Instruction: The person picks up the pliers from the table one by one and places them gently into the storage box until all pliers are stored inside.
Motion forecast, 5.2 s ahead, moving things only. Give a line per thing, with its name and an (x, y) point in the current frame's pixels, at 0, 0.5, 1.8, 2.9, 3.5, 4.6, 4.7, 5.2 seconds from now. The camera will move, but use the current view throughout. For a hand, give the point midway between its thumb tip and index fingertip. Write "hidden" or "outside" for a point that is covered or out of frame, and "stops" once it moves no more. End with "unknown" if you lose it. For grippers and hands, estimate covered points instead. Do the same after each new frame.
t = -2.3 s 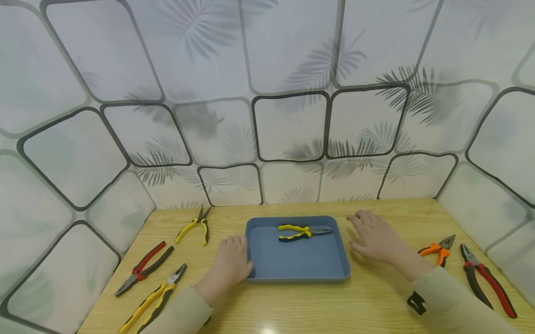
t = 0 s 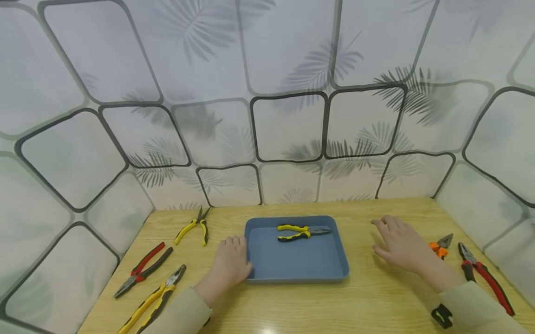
right hand: (371, 233) (376, 237) (388, 245) (404, 250) (412, 252) (423, 256) stops

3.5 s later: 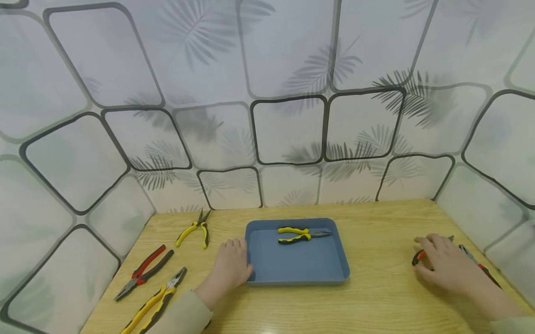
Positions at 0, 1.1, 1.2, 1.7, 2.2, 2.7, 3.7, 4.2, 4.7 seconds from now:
right hand: (413, 254) (424, 258) (424, 258) (423, 260) (427, 262) (422, 262) (415, 262) stops

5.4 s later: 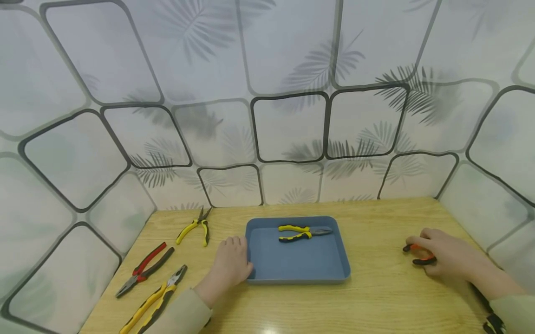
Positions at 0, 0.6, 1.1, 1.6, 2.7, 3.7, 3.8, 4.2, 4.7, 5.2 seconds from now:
orange and black pliers: (432, 250) (430, 250) (424, 247) (417, 245) (410, 245) (400, 244) (396, 243) (382, 241) (367, 236) (356, 234)
right hand: (413, 255) (409, 256) (404, 253) (397, 252) (389, 253) (379, 253) (376, 253) (363, 249) (350, 243) (337, 241)

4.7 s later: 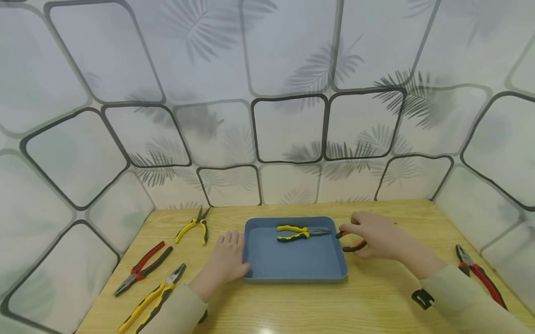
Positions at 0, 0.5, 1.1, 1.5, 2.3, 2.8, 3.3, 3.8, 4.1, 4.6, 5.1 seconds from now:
orange and black pliers: (364, 237) (353, 234) (342, 232) (336, 233) (319, 234) (313, 238) (308, 241) (305, 244) stops
right hand: (347, 243) (335, 241) (325, 238) (318, 239) (301, 238) (294, 241) (290, 246) (285, 248) (284, 248) (285, 244) (290, 244)

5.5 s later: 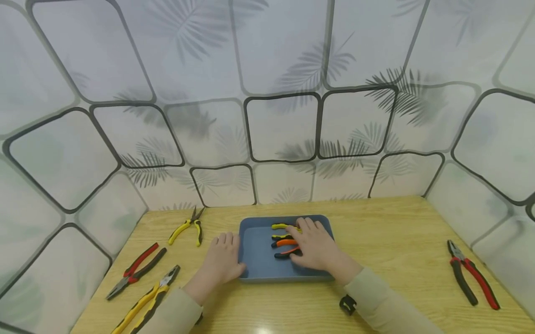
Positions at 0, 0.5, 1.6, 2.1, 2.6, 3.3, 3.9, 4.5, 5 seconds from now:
right hand: (288, 240) (291, 241) (300, 238) (304, 238) (309, 236) (318, 234) (327, 232) (333, 233) (340, 233)

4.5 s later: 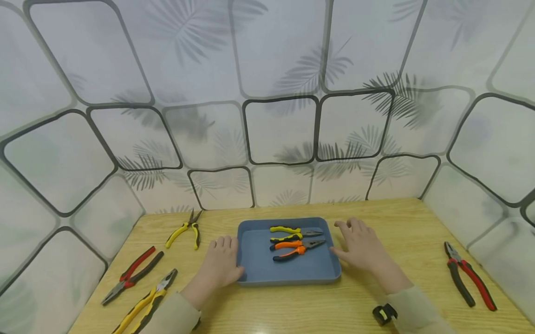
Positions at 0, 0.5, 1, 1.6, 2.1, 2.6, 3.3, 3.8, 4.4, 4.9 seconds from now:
right hand: (332, 235) (339, 235) (349, 237) (359, 240) (369, 241) (376, 242) (388, 243) (396, 244) (409, 246) (420, 248)

